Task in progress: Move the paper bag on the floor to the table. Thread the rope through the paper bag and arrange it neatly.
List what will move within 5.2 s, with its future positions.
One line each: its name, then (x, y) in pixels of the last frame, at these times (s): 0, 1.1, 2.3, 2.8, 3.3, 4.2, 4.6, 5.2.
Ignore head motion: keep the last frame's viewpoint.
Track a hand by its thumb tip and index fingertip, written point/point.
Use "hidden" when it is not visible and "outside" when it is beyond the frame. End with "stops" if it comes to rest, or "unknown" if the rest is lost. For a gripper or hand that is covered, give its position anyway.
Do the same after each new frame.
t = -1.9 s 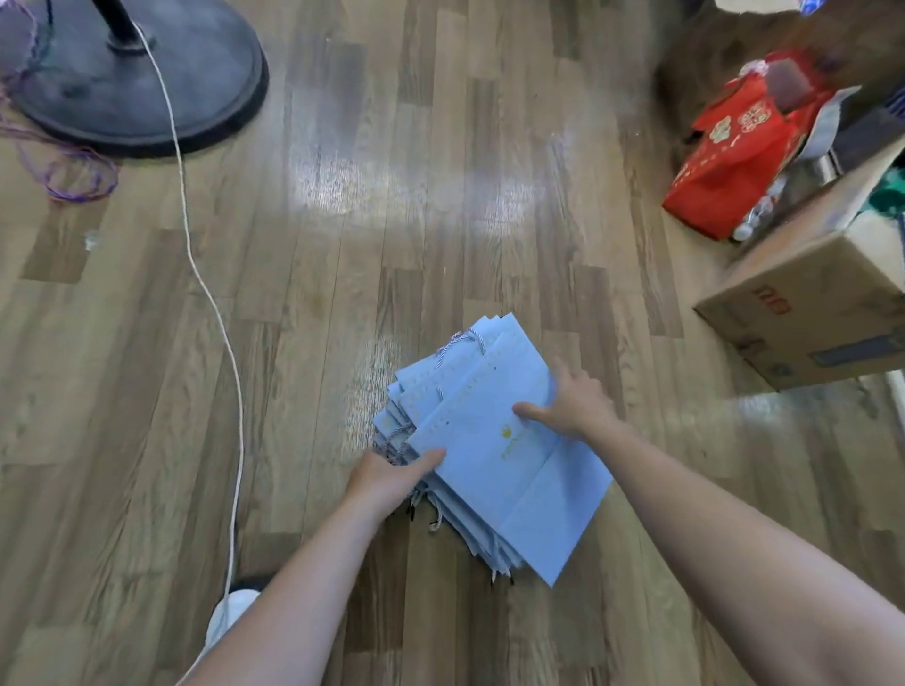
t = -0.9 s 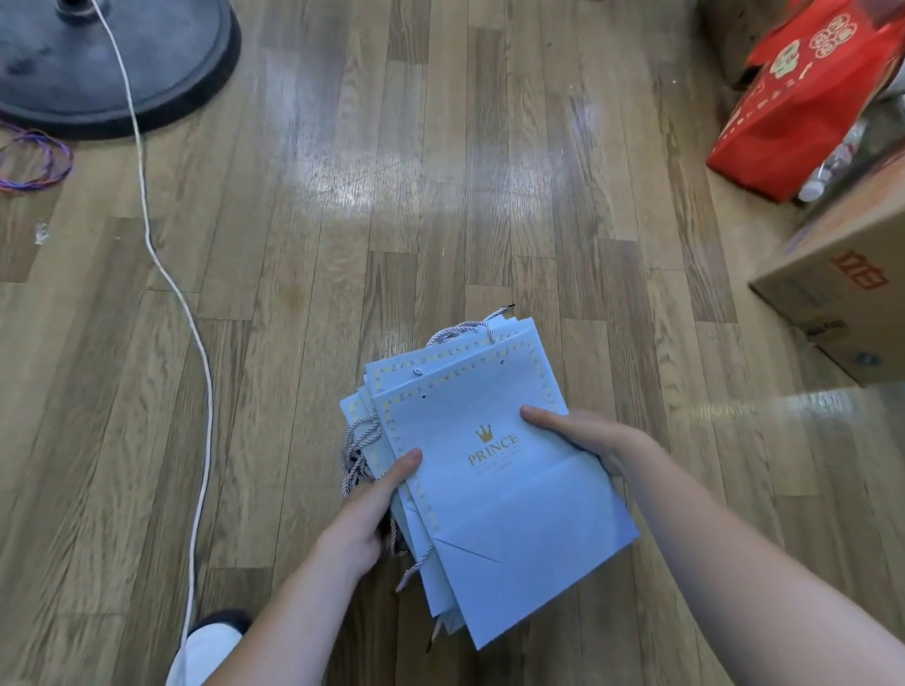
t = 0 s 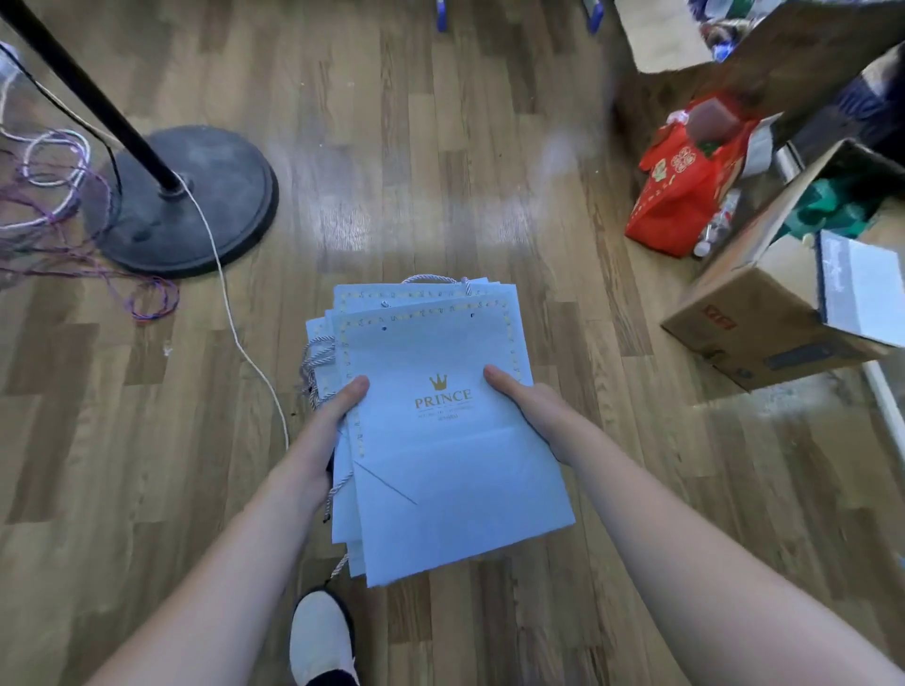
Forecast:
stack of light blue paper bags: (431, 427) hidden hidden hidden outside outside outside outside
single light blue paper bag: (452, 436) hidden hidden hidden outside outside outside outside

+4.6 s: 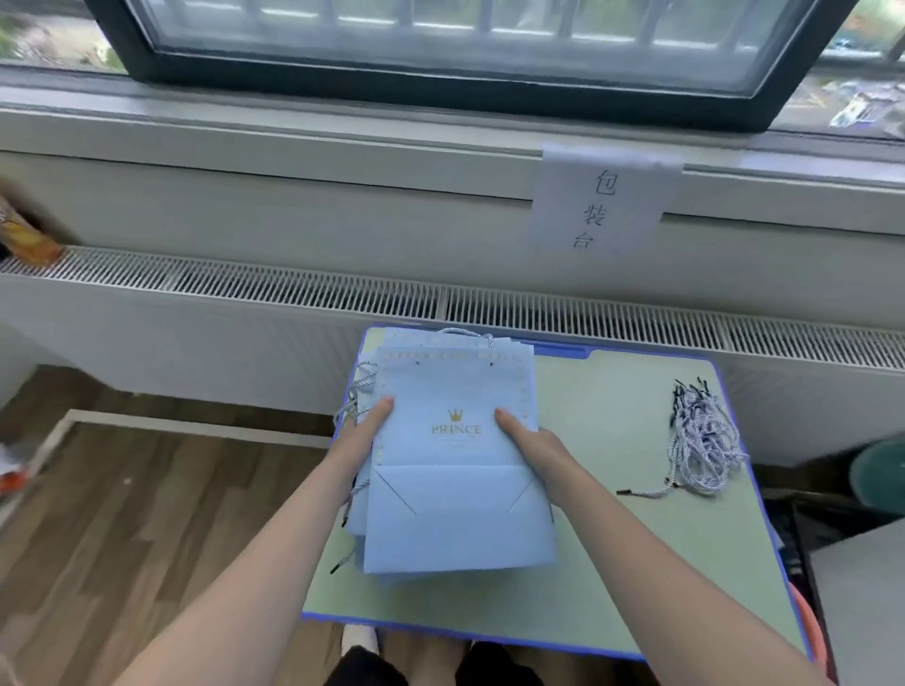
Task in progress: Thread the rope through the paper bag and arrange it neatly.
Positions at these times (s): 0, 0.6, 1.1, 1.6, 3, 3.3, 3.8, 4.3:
stack of light blue paper bags: (447, 455) (403, 437) (433, 426) stops
single light blue paper bag: (458, 457) (457, 450) (527, 471) (551, 512) (550, 453) (572, 450) (588, 431) (605, 425)
white twisted rope with black tips: (653, 491) (653, 491) (657, 489) (660, 486) (601, 387) (594, 380) (636, 387) (677, 390)
left hand: (393, 397)/(391, 411) (374, 359)/(337, 329) (514, 370)/(514, 355) (535, 419)/(549, 414) (552, 385)/(589, 373) (550, 384)/(593, 388) (598, 357)/(598, 357) (586, 388)/(582, 400)
right hand: (490, 412)/(494, 436) (495, 403)/(521, 403) (567, 413)/(581, 392) (646, 507)/(630, 485) (588, 380)/(581, 382) (579, 373)/(575, 366) (621, 385)/(617, 356) (655, 382)/(658, 360)

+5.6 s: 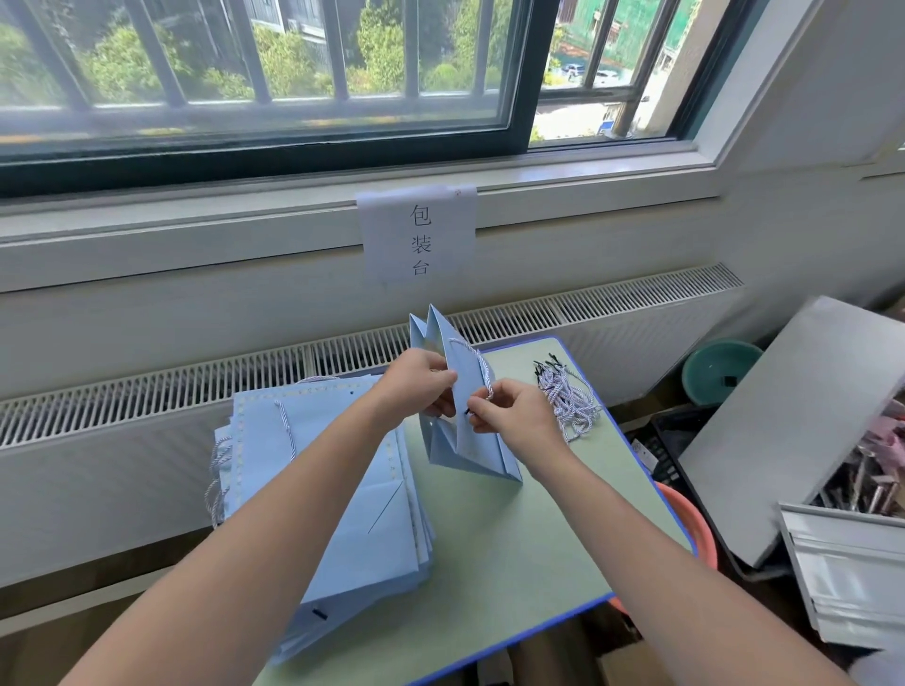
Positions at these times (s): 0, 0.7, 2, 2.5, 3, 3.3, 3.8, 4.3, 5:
single light blue paper bag: (461, 403) (466, 399) (523, 394) (507, 392) (477, 387) (461, 414) (456, 433) (467, 427) (477, 420)
white twisted rope handle: hidden hidden hidden (484, 492) (495, 391) (498, 381) (524, 398) (504, 428) (500, 421)
left hand: (446, 377)/(454, 391) (449, 375)/(460, 388) (481, 343)/(491, 344) (479, 344)/(467, 356) (448, 350)/(466, 332) (444, 366)/(451, 358) (438, 382)/(449, 361) (450, 381)/(476, 348) (464, 376)/(489, 340)
right hand: (472, 404)/(477, 407) (475, 399)/(487, 412) (555, 339)/(544, 341) (537, 330)/(542, 333) (495, 386)/(503, 393) (541, 374)/(523, 366) (577, 337)/(578, 327) (487, 365)/(481, 364) (496, 340)/(489, 344)

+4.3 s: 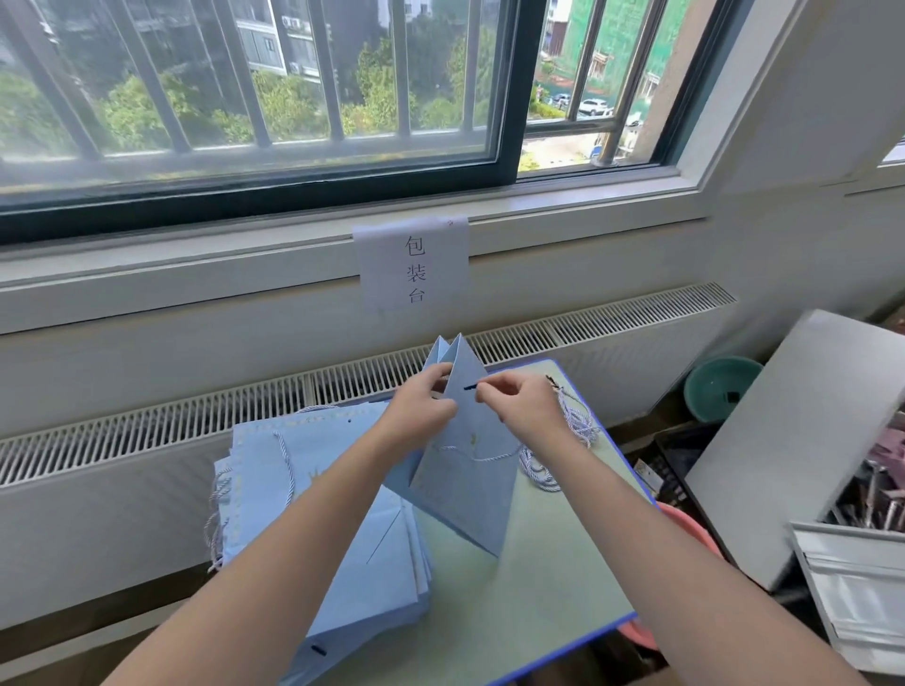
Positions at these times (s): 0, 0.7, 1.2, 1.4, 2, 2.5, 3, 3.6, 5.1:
single light blue paper bag: (462, 453) (471, 445) (469, 449) (465, 447) (458, 447) (469, 443) (451, 458) (456, 430) (510, 410)
white twisted rope handle: (498, 453) (494, 445) (500, 441) (498, 439) (503, 445) (511, 391) (498, 441) (493, 421) hidden
left hand: (444, 407)/(469, 374) (457, 402)/(481, 365) (464, 398)/(489, 390) (456, 402)/(485, 390) (455, 376)/(462, 378) (465, 388)/(471, 400) (462, 387)/(461, 398) (417, 376)/(420, 388) (424, 419)/(422, 428)
right hand: (481, 390)/(474, 389) (488, 365)/(481, 369) (478, 374)/(471, 380) (457, 384)/(458, 386) (492, 395)/(478, 401) (501, 386)/(488, 370) (483, 402)/(471, 400) (505, 406)/(506, 409) (551, 377)/(551, 394)

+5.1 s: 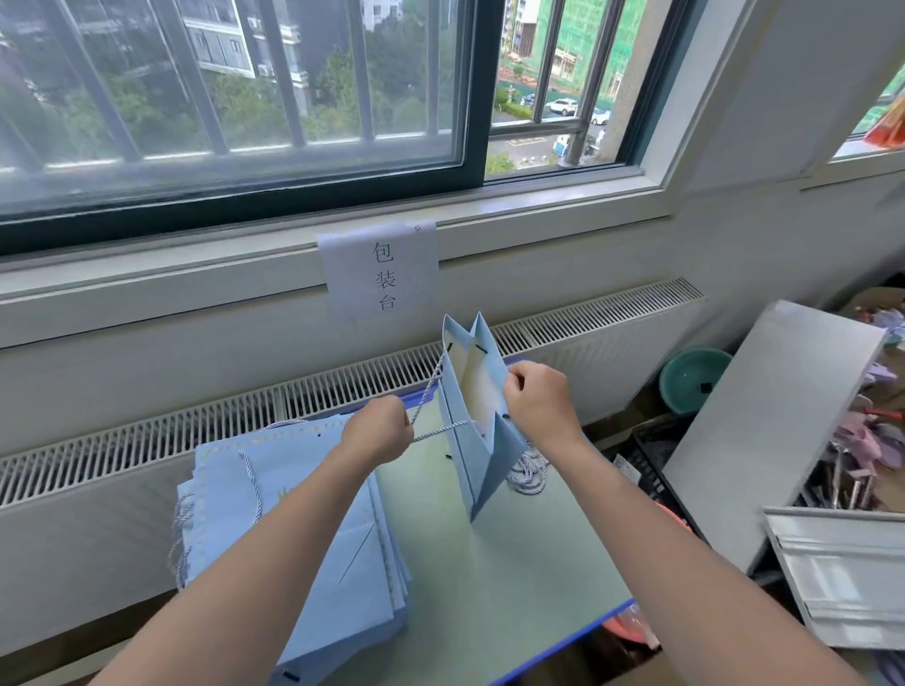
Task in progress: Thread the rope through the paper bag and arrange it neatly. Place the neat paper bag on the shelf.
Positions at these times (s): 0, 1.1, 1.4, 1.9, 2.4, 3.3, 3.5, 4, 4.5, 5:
single light blue paper bag: (481, 417) (496, 371) (474, 416) (495, 511) (485, 537) (482, 534) (485, 522) (436, 397) (115, 465) outside
white twisted rope with black tips: (428, 410) (486, 349) (487, 405) (465, 426) (449, 442) (449, 442) hidden hidden hidden hidden
white twisted rope handle: hidden hidden hidden (488, 504) (484, 519) (478, 503) (481, 490) (430, 393) (85, 456) outside
left hand: (395, 430)/(392, 440) (491, 427)/(486, 376) (435, 381)/(448, 370) (424, 432)/(412, 398) (472, 497)/(450, 465) (483, 547)/(469, 525) (476, 496)/(466, 477) (330, 373)/(308, 360) outside unknown
right hand: (521, 383)/(521, 400) (515, 364)/(507, 374) (523, 351)/(521, 357) (527, 437)/(530, 423) (491, 472)/(485, 440) (517, 511)/(537, 496) (523, 489)/(529, 493) (494, 356)/(497, 369) (187, 373)/(184, 378) outside

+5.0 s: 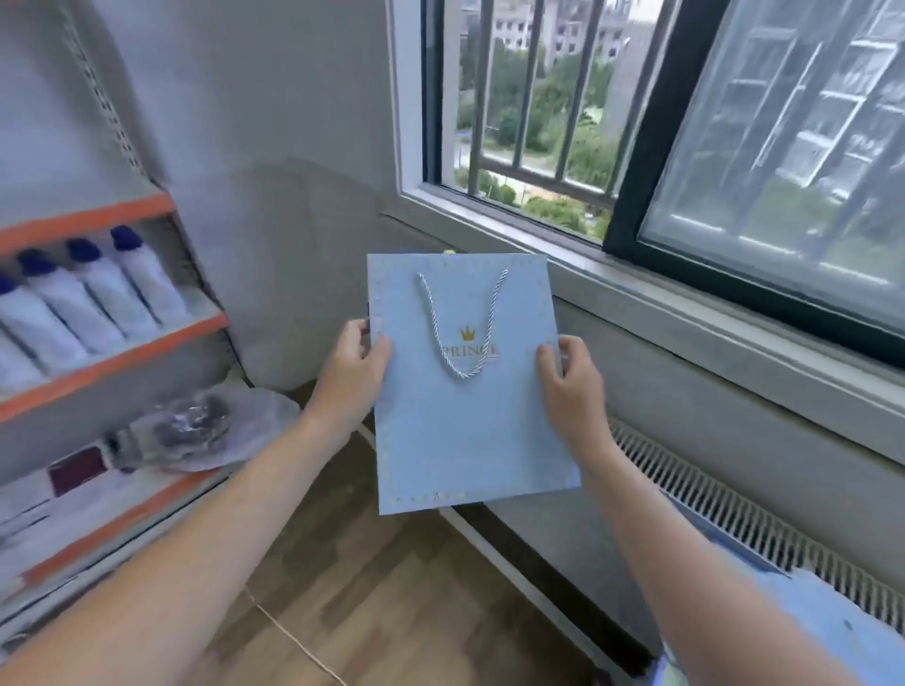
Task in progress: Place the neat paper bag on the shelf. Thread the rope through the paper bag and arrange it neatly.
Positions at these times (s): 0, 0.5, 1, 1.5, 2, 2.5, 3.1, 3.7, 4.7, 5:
single light blue paper bag: (470, 379) (249, 287) (169, 179) (92, 181) outside outside outside outside hidden hidden
white twisted rope handle: (465, 365) (244, 277) (155, 173) (79, 175) outside outside outside outside hidden hidden
left hand: (388, 330)/(390, 325) (158, 265)/(155, 260) (104, 186)/(109, 190) (46, 189)/(20, 187) outside outside outside outside (287, 161)/(278, 155) (418, 188)/(415, 179)
right hand: (546, 344)/(543, 348) (309, 247)/(309, 255) (211, 152)/(216, 167) (130, 172)/(128, 164) outside outside outside outside (319, 185)/(329, 167) (439, 222)/(455, 204)

